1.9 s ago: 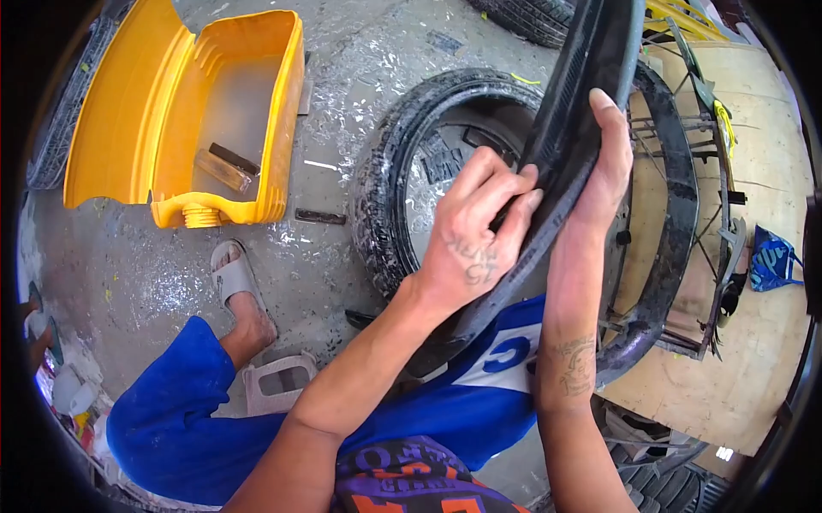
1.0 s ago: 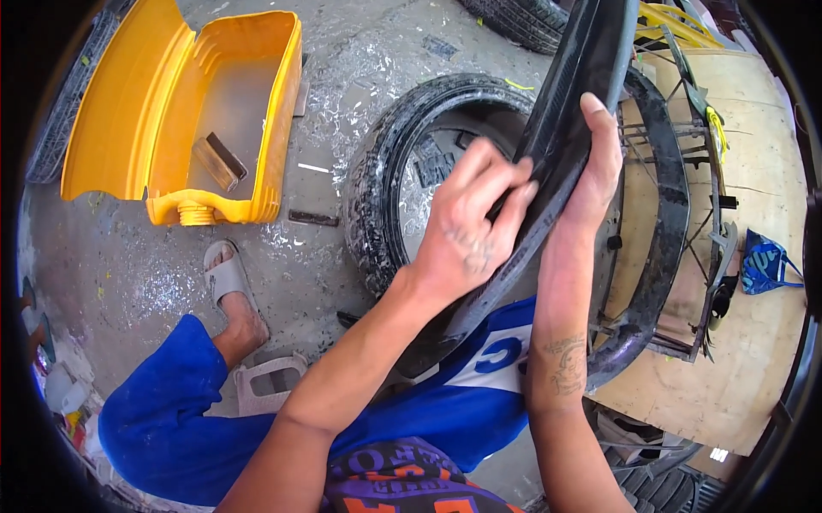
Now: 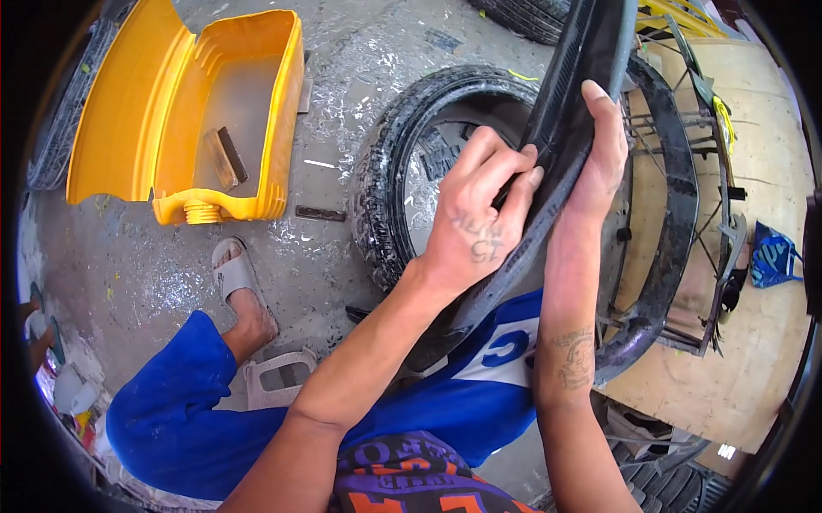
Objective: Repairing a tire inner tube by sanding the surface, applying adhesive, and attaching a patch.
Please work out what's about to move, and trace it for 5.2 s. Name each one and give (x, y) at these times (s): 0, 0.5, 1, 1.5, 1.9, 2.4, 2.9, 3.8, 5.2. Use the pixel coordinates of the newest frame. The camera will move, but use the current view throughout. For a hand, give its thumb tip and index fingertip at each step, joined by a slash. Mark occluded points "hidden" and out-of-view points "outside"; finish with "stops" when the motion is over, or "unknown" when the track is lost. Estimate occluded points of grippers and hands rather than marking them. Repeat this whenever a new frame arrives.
dark brown sanding stick: (509, 185) (502, 196) (507, 193) (500, 201) (490, 218) (388, 118) (210, 173) (495, 209) (491, 223)
black sandpaper piece: (533, 162) (526, 174) (533, 169) (525, 175) (517, 193) (409, 77) (450, 112) (520, 187) (518, 197)
left hand: (528, 174)/(531, 161) (517, 190)/(517, 174) (525, 186)/(527, 175) (516, 190)/(517, 176) (514, 202)/(517, 189) (410, 88)/(396, 78) (220, 147)/(219, 134) (521, 199)/(522, 181) (514, 206)/(520, 190)
right hand: (595, 90)/(581, 80) (585, 95)/(574, 79) (591, 94)/(579, 80) (587, 92)/(575, 78) (585, 97)/(574, 86) (586, 97)/(574, 82) (604, 88)/(571, 79) (585, 95)/(572, 83) (591, 98)/(571, 94)

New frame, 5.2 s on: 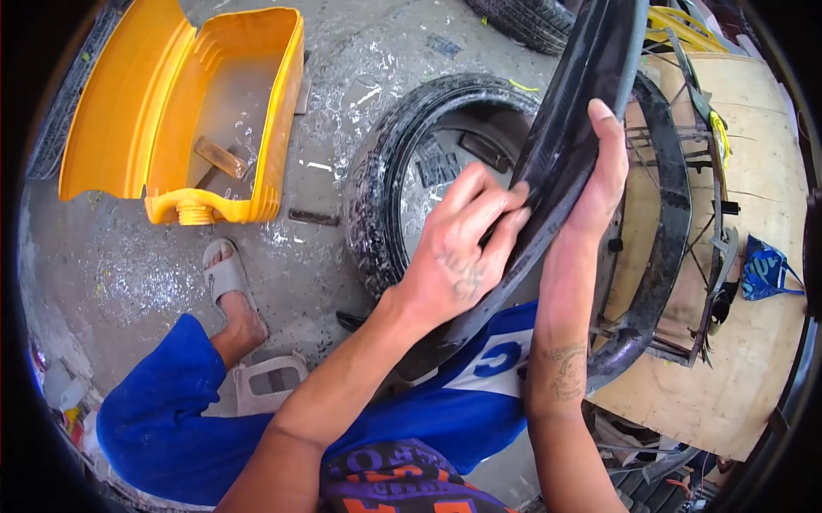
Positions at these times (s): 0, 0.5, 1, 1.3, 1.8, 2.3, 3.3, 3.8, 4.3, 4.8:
long curved black carbon-fiber trim piece: (556, 182) (559, 178) (543, 197) (543, 197) (543, 197) (543, 197) (543, 197) (543, 197) (558, 171) (560, 168)
dark brown sanding stick: (495, 227) (500, 219) (400, 193) (419, 169) (377, 128) (455, 110) (549, 72) (525, 110) (496, 203) (505, 191)
black sandpaper piece: (523, 203) (526, 194) (432, 143) (483, 107) (590, 67) (519, 92) (617, 50) (575, 76) (518, 178) (529, 168)
left hand: (518, 211)/(525, 195) (524, 202)/(528, 186) (401, 132)/(417, 117) (461, 71)/(484, 71) (362, 70)/(394, 69) (507, 64)/(505, 10) (595, 80)/(608, 31) (594, 130)/(583, 72) (520, 196)/(507, 174) (523, 188)/(513, 159)
right hand: (601, 107)/(580, 101) (601, 103)/(583, 96) (651, 114)/(686, 82) (514, 113)/(509, 55) (622, 84)/(637, 90) (543, 90)/(543, 56) (625, 87)/(615, 60) (596, 100)/(591, 79) (637, 86)/(605, 70) (632, 91)/(601, 73)

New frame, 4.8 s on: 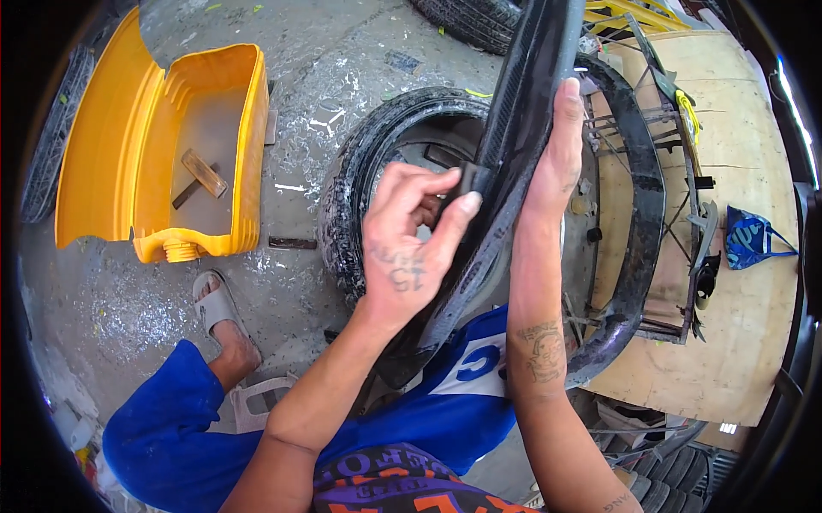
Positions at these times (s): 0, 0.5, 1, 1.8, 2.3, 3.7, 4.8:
long curved black carbon-fiber trim piece: (511, 173) (497, 170) (495, 155) (512, 176) (516, 164) (517, 169) (517, 175)
dark brown sanding stick: (453, 205) (453, 193) (429, 95) (241, 148) (453, 222) (456, 229) (448, 240)
black sandpaper piece: (474, 181) (473, 170) (453, 67) (258, 115) (476, 197) (479, 202) (472, 211)
left hand: (470, 200)/(458, 174) (478, 174)/(466, 165) (458, 60)/(440, 53) (262, 131)/(256, 121) (476, 218)/(468, 203) (472, 213)/(471, 202) (468, 217)/(468, 208)
right hand: (570, 88)/(542, 74) (553, 85)/(547, 75) (552, 86)/(543, 73) (566, 91)/(535, 81) (580, 86)/(541, 77) (573, 89)/(542, 81) (575, 93)/(547, 83)

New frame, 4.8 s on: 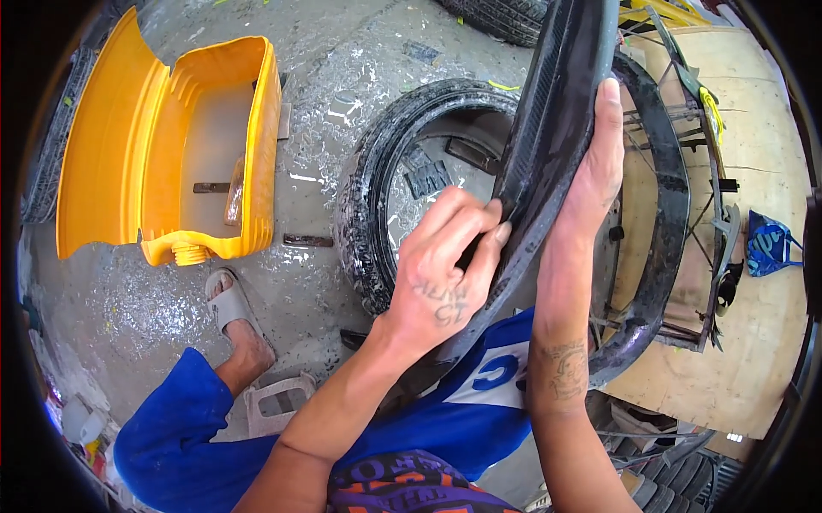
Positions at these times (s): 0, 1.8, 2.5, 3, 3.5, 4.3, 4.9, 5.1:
long curved black carbon-fiber trim piece: (547, 177) (556, 168) (540, 173) (525, 164) (511, 164) (549, 162) (549, 170) (548, 169)
dark brown sanding stick: (473, 249) (488, 232) (475, 240) (472, 216) (465, 204) (484, 232) (473, 249) (472, 249)
black sandpaper piece: (500, 218) (514, 201) (502, 207) (496, 189) (482, 173) (508, 200) (501, 222) (502, 218)
left hand: (496, 224)/(496, 215) (504, 212)/(507, 204) (497, 220)/(497, 210) (483, 215)/(483, 209) (477, 194)/(472, 184) (501, 218)/(499, 214) (500, 224)/(499, 216) (496, 229)/(496, 221)
right hand: (612, 91)/(581, 79) (609, 94)/(575, 79) (602, 88)/(575, 72) (592, 80)/(577, 63) (587, 74)/(574, 61) (608, 89)/(572, 76) (608, 95)/(575, 78) (611, 97)/(577, 79)

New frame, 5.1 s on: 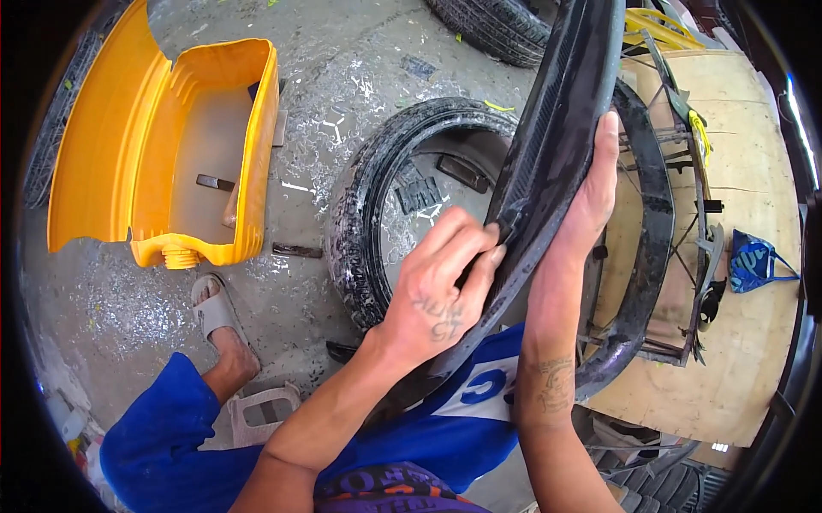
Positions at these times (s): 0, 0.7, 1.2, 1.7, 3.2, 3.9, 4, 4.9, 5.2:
dark brown sanding stick: (470, 265) (470, 268) (473, 264) (485, 253) hidden (437, 203) (488, 228) (475, 266) (492, 244)
black sandpaper piece: (500, 236) (498, 237) (502, 233) (512, 220) hidden (474, 182) (511, 203) (501, 235) (517, 211)
left hand: (493, 246)/(495, 239) (494, 246)/(497, 236) (492, 249)/(495, 239) (494, 242)/(498, 233) (237, 111)/(226, 114) (449, 196)/(437, 179) (500, 219)/(494, 202) (499, 237)/(498, 232) (501, 232)/(501, 227)

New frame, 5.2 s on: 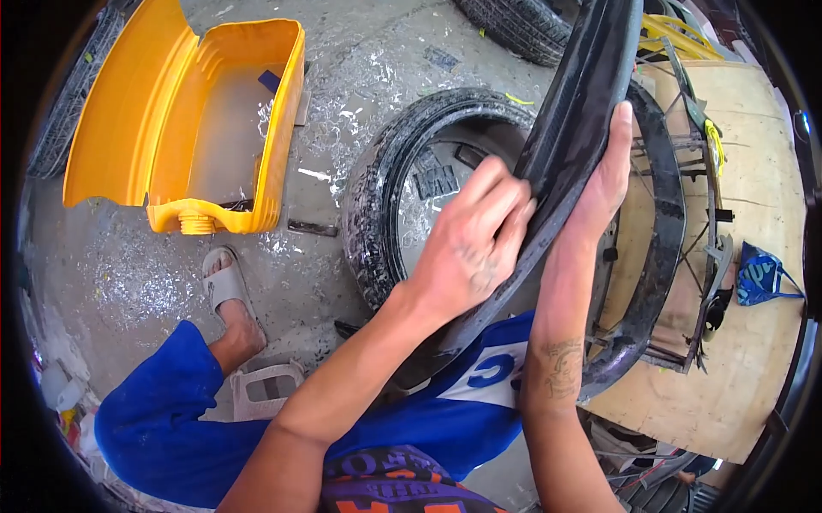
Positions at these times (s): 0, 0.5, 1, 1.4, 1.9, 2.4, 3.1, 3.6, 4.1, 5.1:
dark brown sanding stick: (502, 227) (497, 224) (500, 223) (345, 105) (255, 179) (492, 209) (485, 247) (486, 250) (479, 257) (483, 250)
black sandpaper piece: (527, 196) (523, 196) (527, 197) (370, 77) (441, 125) (519, 189) (512, 218) (515, 220) (507, 230) (508, 221)
left hand: (511, 216)/(511, 211) (509, 221)/(508, 215) (510, 218)/(512, 211) (369, 81)/(355, 82) (263, 155)/(261, 152) (508, 211)/(501, 182) (509, 222)/(512, 211) (508, 225)/(512, 216) (506, 230)/(507, 225) (511, 224)/(512, 212)
right hand: (613, 114)/(580, 98) (615, 114)/(585, 97) (620, 115)/(586, 101) (630, 122)/(589, 103) (630, 123)/(585, 101) (615, 109)/(583, 93) (624, 107)/(586, 94) (623, 112)/(588, 101) (614, 117)/(581, 102) (614, 113)/(584, 99)

